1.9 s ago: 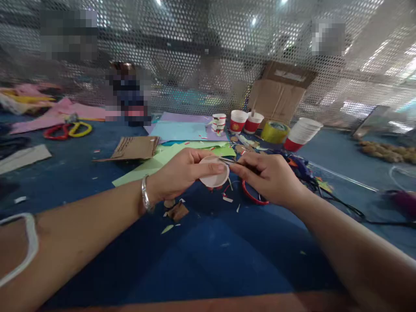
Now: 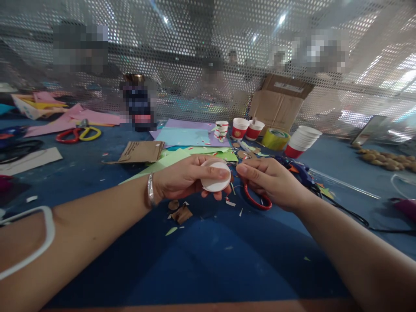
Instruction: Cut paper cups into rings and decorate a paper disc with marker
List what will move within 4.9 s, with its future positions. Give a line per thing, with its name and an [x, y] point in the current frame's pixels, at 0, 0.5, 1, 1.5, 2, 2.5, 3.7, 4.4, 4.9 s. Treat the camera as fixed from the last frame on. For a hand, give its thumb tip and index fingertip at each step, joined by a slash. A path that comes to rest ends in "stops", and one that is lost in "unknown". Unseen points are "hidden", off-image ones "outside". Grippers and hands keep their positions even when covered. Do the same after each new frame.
white paper cup base with red trim: [216, 178] [221, 184] [217, 194] [214, 193] [227, 186] [207, 160] [224, 165] stops
dark-handled thread snips: [244, 166] [244, 163] [245, 172] [242, 176] [246, 167] [244, 164] [245, 171] [247, 170] [244, 168]
left hand: [233, 173]/[228, 181] [232, 177]/[231, 183] [232, 183]/[230, 197] [230, 184]/[225, 189] [235, 181]/[233, 173] [212, 160]/[213, 153] [230, 174]/[217, 166] [232, 177]/[217, 166] [233, 176]/[220, 167]
right hand: [237, 168]/[252, 184] [236, 164]/[243, 175] [228, 181]/[231, 183] [228, 182]/[229, 187] [232, 170]/[235, 175] [231, 170]/[236, 172] [230, 175]/[241, 180] [233, 172]/[247, 181] [231, 171]/[244, 181]

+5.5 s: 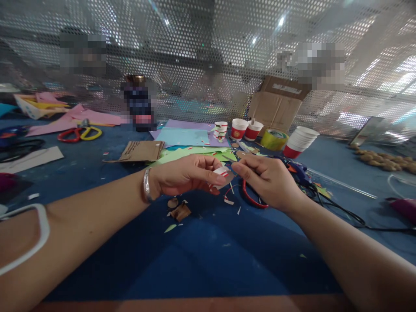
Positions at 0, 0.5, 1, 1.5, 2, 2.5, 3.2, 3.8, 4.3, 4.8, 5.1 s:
white paper cup base with red trim: [222, 177] [221, 161] [223, 166] [214, 153] [216, 154] [216, 156] [214, 148] [216, 157] [220, 162] [219, 163] [218, 158]
dark-handled thread snips: [243, 164] [240, 168] [242, 167] [240, 166] [237, 167] [237, 170] [235, 170] [243, 165] [244, 168] [243, 169] [244, 165]
left hand: [227, 183]/[223, 176] [228, 172]/[219, 153] [231, 176]/[223, 156] [225, 168]/[218, 144] [227, 171]/[220, 145] [227, 173]/[220, 148] [216, 158]/[226, 155] [226, 162]/[233, 158] [228, 172]/[238, 163] [225, 174]/[238, 157] [225, 164]/[234, 149]
right hand: [233, 165]/[249, 181] [230, 174]/[244, 177] [234, 169]/[247, 178] [234, 166]/[247, 177] [231, 171]/[246, 183] [233, 173]/[247, 186] [227, 172]/[247, 184] [235, 168]/[249, 174] stops

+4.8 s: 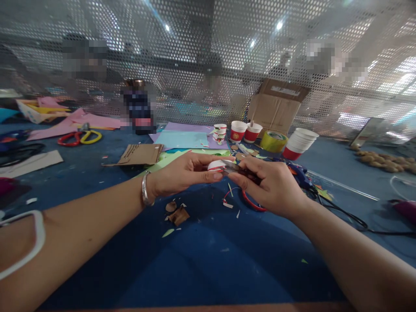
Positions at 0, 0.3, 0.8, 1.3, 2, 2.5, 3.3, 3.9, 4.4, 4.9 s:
white paper cup base with red trim: [217, 166] [217, 161] [212, 154] [212, 154] [211, 151] [215, 162] [221, 178] [221, 167] stops
dark-handled thread snips: [242, 172] [243, 168] [240, 168] [239, 168] [239, 172] [244, 165] [241, 175] [247, 163] [244, 171] [244, 172]
left hand: [224, 178]/[237, 159] [224, 167]/[233, 151] [225, 168]/[223, 143] [225, 170]/[221, 144] [215, 164]/[236, 155] [226, 165]/[229, 159] [233, 185]/[231, 188] [227, 166]/[237, 163] [230, 173]/[238, 172] [229, 175]/[230, 181]
right hand: [231, 176]/[245, 181] [233, 173]/[248, 180] [231, 169]/[247, 184] [232, 169]/[251, 185] [227, 173]/[245, 186] [232, 168]/[245, 175] [232, 182]/[236, 184] [236, 168]/[242, 172] [233, 174]/[245, 181] [232, 175]/[248, 183]

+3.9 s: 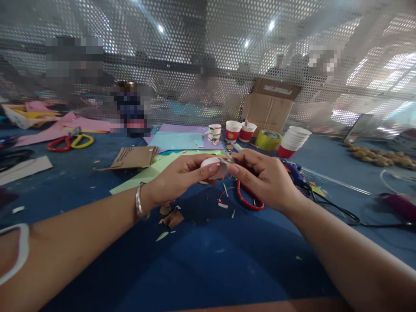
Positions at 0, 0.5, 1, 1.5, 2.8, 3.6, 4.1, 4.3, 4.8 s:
white paper cup base with red trim: [214, 168] [214, 168] [211, 169] [213, 173] [210, 173] [210, 159] [207, 160] stops
dark-handled thread snips: [239, 163] [236, 171] [236, 172] [236, 163] [236, 166] [236, 164] [233, 169] stops
left hand: [219, 167]/[230, 163] [222, 174]/[230, 173] [221, 176]/[223, 182] [219, 169]/[223, 179] [215, 153]/[218, 174] [216, 162]/[221, 150] [216, 176]/[216, 151] [217, 174]/[215, 150] [214, 169]/[215, 149]
right hand: [228, 169]/[235, 173] [225, 175]/[238, 182] [224, 176]/[241, 184] [229, 165]/[243, 180] [227, 169]/[238, 176] [228, 168]/[242, 174] [224, 170]/[238, 183] stops

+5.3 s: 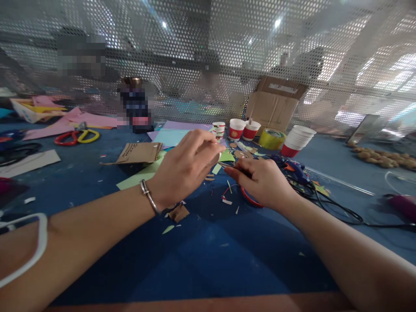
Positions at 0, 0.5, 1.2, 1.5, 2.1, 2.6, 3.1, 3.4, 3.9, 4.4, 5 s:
white paper cup base with red trim: [215, 156] [219, 164] [219, 172] [218, 175] [218, 166] stops
dark-handled thread snips: [236, 170] [244, 161] [240, 170] [239, 172] [244, 161] [239, 168] [239, 168] [239, 167] [239, 170] [238, 173] [239, 168]
left hand: [214, 160]/[225, 149] [227, 171]/[226, 164] [227, 179]/[229, 177] [226, 181]/[233, 177] [227, 169]/[226, 170] [227, 170]/[225, 168] stops
right hand: [227, 169]/[246, 181] [230, 164]/[242, 170] [235, 175]/[239, 176] [234, 178]/[235, 180] [231, 168]/[236, 167] [228, 174]/[238, 175] [227, 175]/[236, 174] [228, 175]/[238, 175] [228, 176]/[238, 173] [228, 180]/[240, 179] [229, 173]/[241, 178]

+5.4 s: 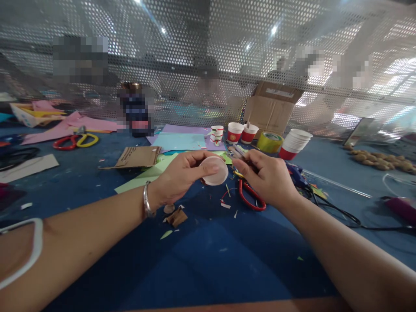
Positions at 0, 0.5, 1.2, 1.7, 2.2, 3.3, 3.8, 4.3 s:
white paper cup base with red trim: [214, 171] [208, 160] [206, 159] [220, 166] [218, 182] [218, 182] [218, 175] [209, 163]
white paper cup base with red trim: hidden [214, 164] [213, 162] [222, 167] [219, 182] [222, 184] [224, 178] [228, 173]
dark-handled thread snips: [242, 157] [226, 195] [217, 212] [218, 222] [225, 223] stops
left hand: [222, 168]/[223, 161] [211, 158]/[213, 147] [207, 150]/[211, 154] [215, 170]/[218, 161] [218, 182]/[216, 169] [224, 195]/[227, 173] [224, 191]/[227, 166] [213, 170]/[215, 155]
right hand: [235, 162]/[247, 171] [213, 197]/[230, 200] [208, 218]/[222, 215] [207, 227]/[215, 221] [235, 175]/[235, 179] [229, 184]/[227, 186] [231, 174]/[232, 178] [237, 172]/[245, 181]

